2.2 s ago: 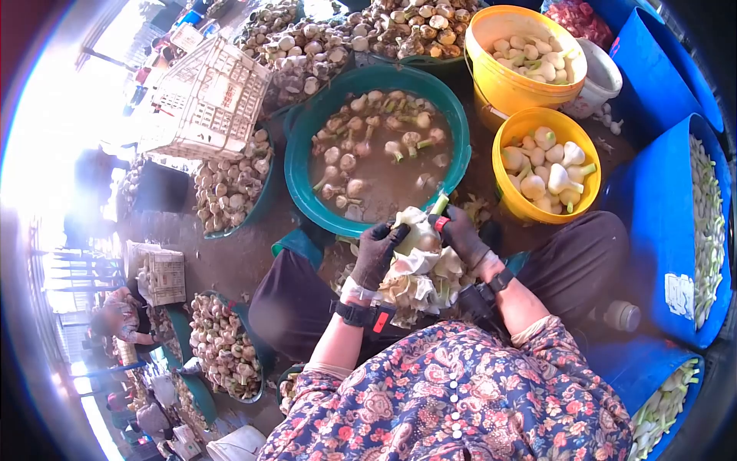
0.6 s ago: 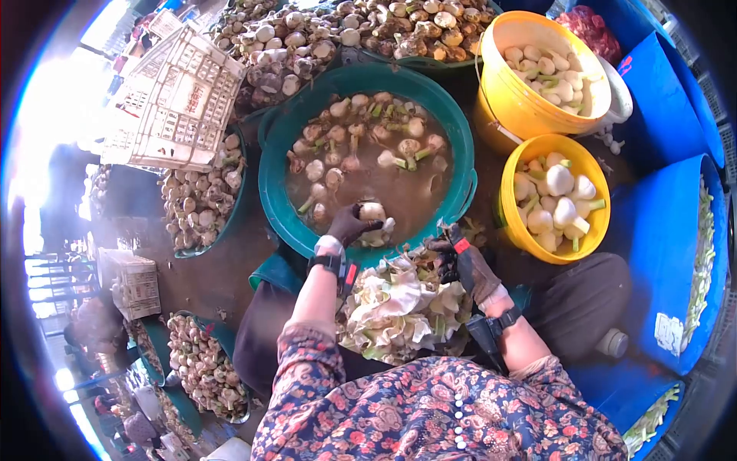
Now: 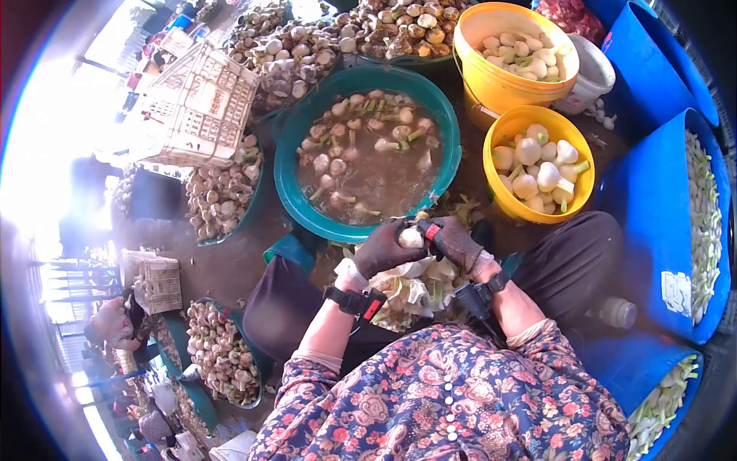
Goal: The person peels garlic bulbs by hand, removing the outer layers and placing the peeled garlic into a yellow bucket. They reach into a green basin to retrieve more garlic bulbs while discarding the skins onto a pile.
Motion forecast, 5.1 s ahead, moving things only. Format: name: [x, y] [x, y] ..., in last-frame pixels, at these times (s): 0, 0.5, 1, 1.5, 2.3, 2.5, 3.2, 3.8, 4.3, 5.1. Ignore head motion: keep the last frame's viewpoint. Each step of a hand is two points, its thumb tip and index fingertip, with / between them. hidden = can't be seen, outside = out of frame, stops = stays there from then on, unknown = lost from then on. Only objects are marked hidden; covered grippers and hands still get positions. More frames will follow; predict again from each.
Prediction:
small knife with red band: [428, 228] [430, 224] [419, 253] [458, 209] [440, 214] [442, 210] [439, 219] [463, 184] [439, 205] [432, 227]
round garlic bulb: [411, 237] [411, 234] [407, 230] [437, 218] [411, 212] [412, 206] [420, 213] hidden hidden hidden
small garlic bulb: hidden hidden hidden hidden hidden hidden hidden hidden [425, 210] [409, 230]
left hand: [423, 252]/[416, 223] [420, 238]/[410, 219] [394, 231]/[394, 226] [379, 256]/[378, 247] [393, 202]/[401, 206] [372, 196]/[382, 201] [384, 176]/[386, 174] [414, 192]/[419, 179] [440, 220]/[434, 199] [416, 231]/[417, 228]
right hand: [421, 221]/[421, 238] [420, 222]/[417, 220] [419, 244]/[407, 219] [449, 202]/[437, 207] [431, 206]/[427, 215] [433, 200]/[431, 210] [432, 210]/[434, 223] [457, 171]/[449, 177] [433, 198]/[433, 200] [425, 224]/[426, 229]

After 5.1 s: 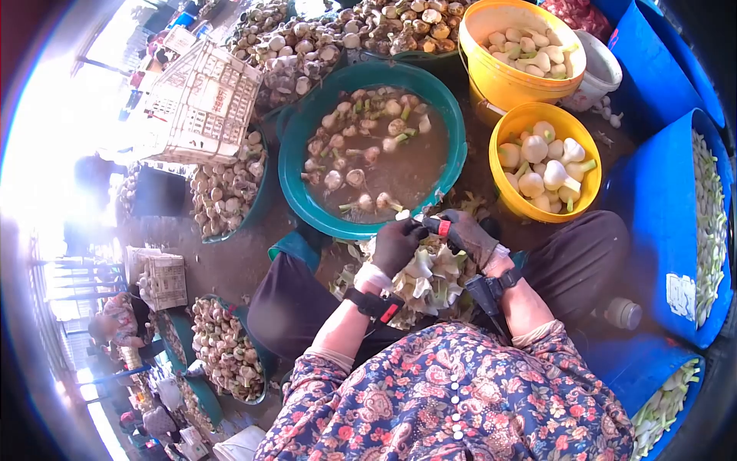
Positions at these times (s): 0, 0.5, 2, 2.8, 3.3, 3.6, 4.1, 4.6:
small knife with red band: [438, 226] [428, 240] [437, 203] [436, 213] [441, 212] [462, 198] [480, 172] [437, 193]
garlic bulb with green stem: hidden hidden [421, 211] [420, 226] [419, 217] [437, 207] [449, 175] hidden
long-stemmed garlic bulb: hidden hidden hidden [382, 190] [382, 190] [382, 190] [382, 190] [417, 195]
left hand: [421, 230]/[422, 226] [411, 232]/[408, 218] [433, 223]/[422, 196] [423, 225]/[422, 216] [401, 220]/[405, 214] [410, 301]/[406, 288] [394, 198]/[378, 181] [427, 209]/[423, 190]
right hand: [430, 222]/[431, 227] [429, 230]/[418, 214] [430, 196]/[433, 204] [429, 208]/[421, 210] [429, 209]/[430, 203] [445, 204]/[440, 199] [476, 157]/[459, 162] [430, 184]/[439, 200]

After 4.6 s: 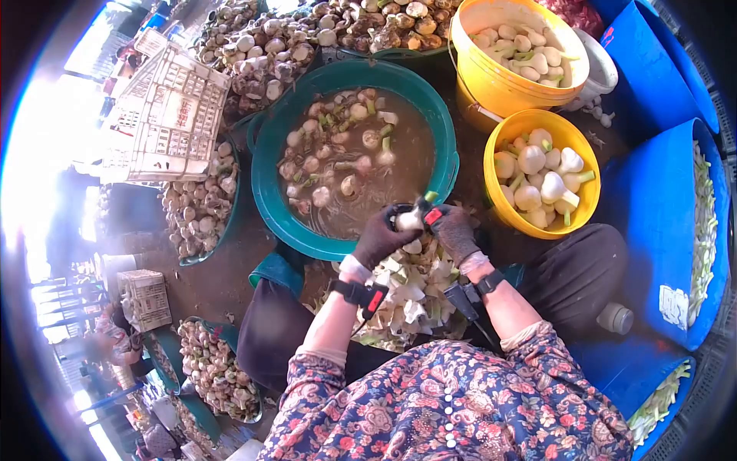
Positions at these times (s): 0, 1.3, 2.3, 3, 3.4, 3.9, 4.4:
small knife with red band: [430, 213] [424, 277] [495, 196] [435, 237] [440, 244] [422, 248] [423, 267]
long-stemmed garlic bulb: [409, 220] [408, 253] [562, 147] [554, 161] stops
thick-stemmed garlic bulb: hidden hidden hidden [410, 239] [404, 251] [402, 253] [409, 248]
left hand: [420, 233]/[413, 211] [397, 267]/[392, 245] [366, 188]/[347, 188] [425, 256]/[411, 222] [416, 271]/[409, 240] [419, 269]/[414, 244] [395, 256]/[396, 246]
right hand: [422, 205]/[431, 219] [421, 262]/[406, 237] [492, 180]/[447, 187] [427, 226]/[427, 233] [429, 238]/[424, 246] [416, 249]/[422, 247] [411, 264]/[414, 240]

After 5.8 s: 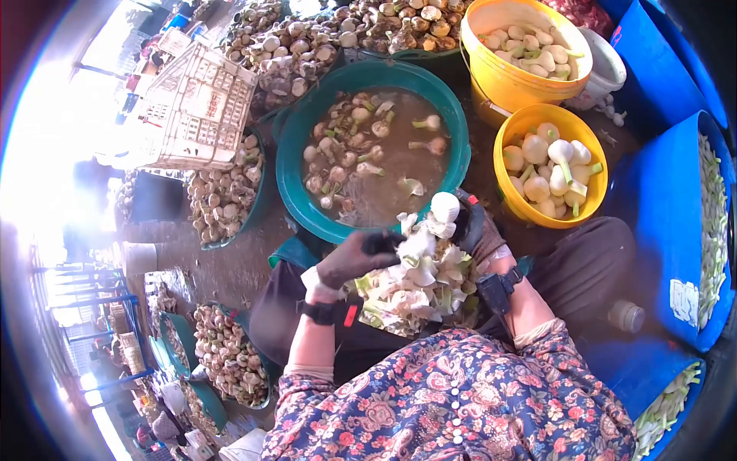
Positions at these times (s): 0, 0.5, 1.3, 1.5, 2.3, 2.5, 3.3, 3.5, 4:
small knife with red band: [469, 198] [471, 195] [440, 194] [441, 201] [444, 234] [433, 251] [470, 205] [455, 213] [458, 209]
large garlic bulb: hidden hidden [420, 195] [423, 206] [425, 229] [423, 228] [443, 207] [425, 223] [429, 219]
left hand: [397, 260]/[400, 244] [397, 212]/[401, 207] [428, 198]/[426, 186] [441, 217]/[432, 194] [415, 223]/[421, 217] [405, 225]/[412, 218] [401, 258]/[413, 250] [422, 241]/[416, 228] [421, 282]/[423, 268]
right hand: [464, 190]/[443, 193] [463, 186]/[451, 188] [433, 184]/[440, 194] [435, 193]/[443, 202] [431, 230]/[425, 216] [428, 242]/[419, 217] [462, 202]/[441, 199] [454, 207]/[434, 208] [453, 205]/[436, 209]

